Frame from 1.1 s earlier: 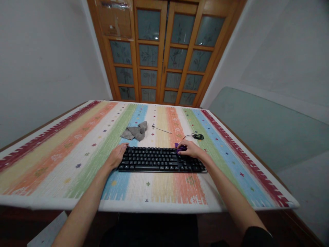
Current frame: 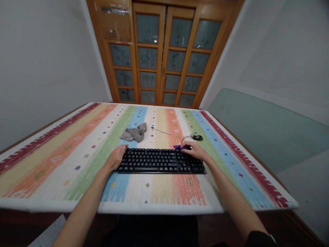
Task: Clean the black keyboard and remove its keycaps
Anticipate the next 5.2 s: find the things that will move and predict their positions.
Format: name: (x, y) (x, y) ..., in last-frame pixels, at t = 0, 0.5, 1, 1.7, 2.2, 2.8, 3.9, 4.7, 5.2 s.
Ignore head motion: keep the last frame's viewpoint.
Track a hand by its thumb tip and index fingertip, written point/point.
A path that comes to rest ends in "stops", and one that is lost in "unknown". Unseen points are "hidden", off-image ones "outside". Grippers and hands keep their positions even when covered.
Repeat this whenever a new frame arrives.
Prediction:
purple cloth: (178, 147) (180, 148) (182, 149) (180, 148) (179, 149) (178, 149) (183, 154) (184, 156) (185, 160)
right hand: (182, 150)/(181, 150) (184, 153)/(183, 152) (186, 158)/(185, 157) (184, 155)/(183, 155) (182, 155)/(181, 155) (179, 156)/(178, 156) (183, 163)/(182, 164) (183, 166)/(182, 167) (187, 170)/(184, 171)

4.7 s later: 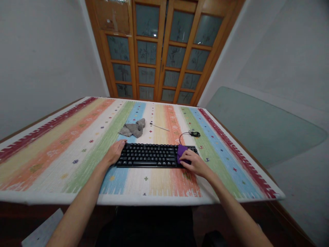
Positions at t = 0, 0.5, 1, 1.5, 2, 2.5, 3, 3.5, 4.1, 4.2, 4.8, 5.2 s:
purple cloth: (181, 152) (183, 155) (183, 154) (184, 153) (184, 157) (182, 156) (194, 154) (190, 148) (190, 147) (190, 147) (191, 148) (194, 148)
left hand: (124, 142)/(128, 142) (124, 142)/(128, 142) (124, 142)/(128, 142) (137, 149)/(137, 144) (163, 182)/(167, 171) (171, 194)/(176, 180) (171, 193)/(173, 178) stops
right hand: (181, 161)/(179, 162) (185, 164)/(182, 165) (185, 165)/(182, 167) (188, 163)/(183, 162) (187, 166)/(184, 167) (185, 172)/(176, 169) (202, 151)/(197, 147) (190, 147)/(186, 146) (187, 150)/(186, 147) (186, 150)/(186, 148) (188, 146)/(188, 147) (190, 149)/(190, 149)

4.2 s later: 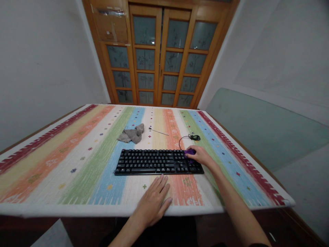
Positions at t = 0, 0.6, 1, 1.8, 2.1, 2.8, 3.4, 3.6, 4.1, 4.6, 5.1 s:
purple cloth: (190, 152) (191, 152) (194, 153) (197, 152) (199, 153) (200, 152) (200, 155) (201, 157) (204, 161) (196, 157) (193, 156)
right hand: (186, 155)/(186, 153) (188, 150)/(188, 151) (190, 154)/(190, 153) (193, 153)/(192, 153) (197, 149)/(196, 150) (196, 151)/(196, 151) (198, 156)/(199, 157) (198, 157)/(197, 157) (201, 159)/(200, 159) (195, 157)/(193, 158) (191, 156)/(189, 157)

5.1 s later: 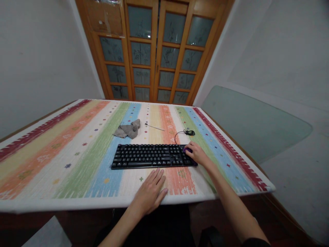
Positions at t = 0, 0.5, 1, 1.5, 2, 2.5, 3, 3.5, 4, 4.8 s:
purple cloth: (188, 150) (186, 148) (185, 152) (183, 154) (190, 155) (189, 154) (192, 155) (193, 157) (193, 156) (188, 156)
right hand: (185, 150)/(183, 151) (185, 149)/(183, 150) (184, 152)/(182, 153) (183, 155)/(181, 155) (187, 151)/(186, 152) (188, 153)/(186, 154) (190, 155)/(189, 156) (192, 156)/(191, 157) (191, 155)/(190, 157) (187, 155)/(186, 156)

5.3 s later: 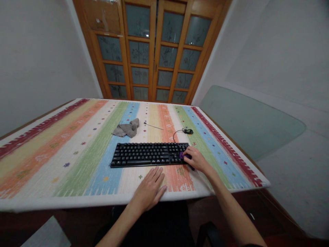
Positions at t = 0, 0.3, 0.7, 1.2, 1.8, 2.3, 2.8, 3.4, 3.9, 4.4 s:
purple cloth: (184, 156) (183, 157) (184, 158) (184, 162) (190, 158) (190, 158) (190, 159) (186, 152) (147, 128) (140, 129)
left hand: (165, 189)/(166, 176) (166, 189)/(166, 176) (166, 189)/(166, 176) (165, 189)/(166, 176) (166, 189)/(166, 176) (165, 189)/(166, 176) (165, 189)/(166, 176) (164, 189)/(167, 177) (148, 164)/(153, 157) (122, 133)/(124, 131)
right hand: (184, 156)/(183, 157) (185, 158)/(182, 159) (184, 160)/(182, 160) (186, 165)/(184, 166) (192, 160)/(188, 160) (192, 162)/(189, 162) (192, 163)/(189, 165) (185, 147)/(182, 147) (148, 124)/(146, 123) (145, 133)/(142, 133)

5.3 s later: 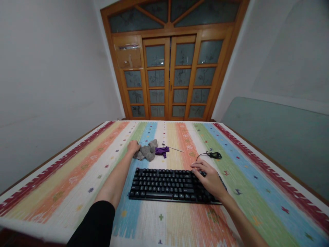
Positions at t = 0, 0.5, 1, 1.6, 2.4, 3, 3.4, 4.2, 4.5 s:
black-handled wire keycap puller: hidden (132, 140) (138, 152) (138, 157) (139, 161) (139, 161) (140, 161) (138, 162) (138, 159)
left hand: (139, 146)/(138, 146) (134, 139)/(133, 135) (134, 150)/(131, 148) (136, 161)/(136, 158) (140, 167)/(141, 164) (138, 167)/(141, 166) (136, 169)/(141, 166) (136, 170)/(136, 172) (136, 170)/(140, 169)
right hand: (194, 169)/(191, 169) (179, 170)/(175, 172) (147, 164)/(146, 158) (140, 156)/(140, 155) (139, 161)/(139, 163) (134, 162)/(139, 166) (135, 162)/(138, 166) (132, 166)/(136, 167) (134, 160)/(138, 163)

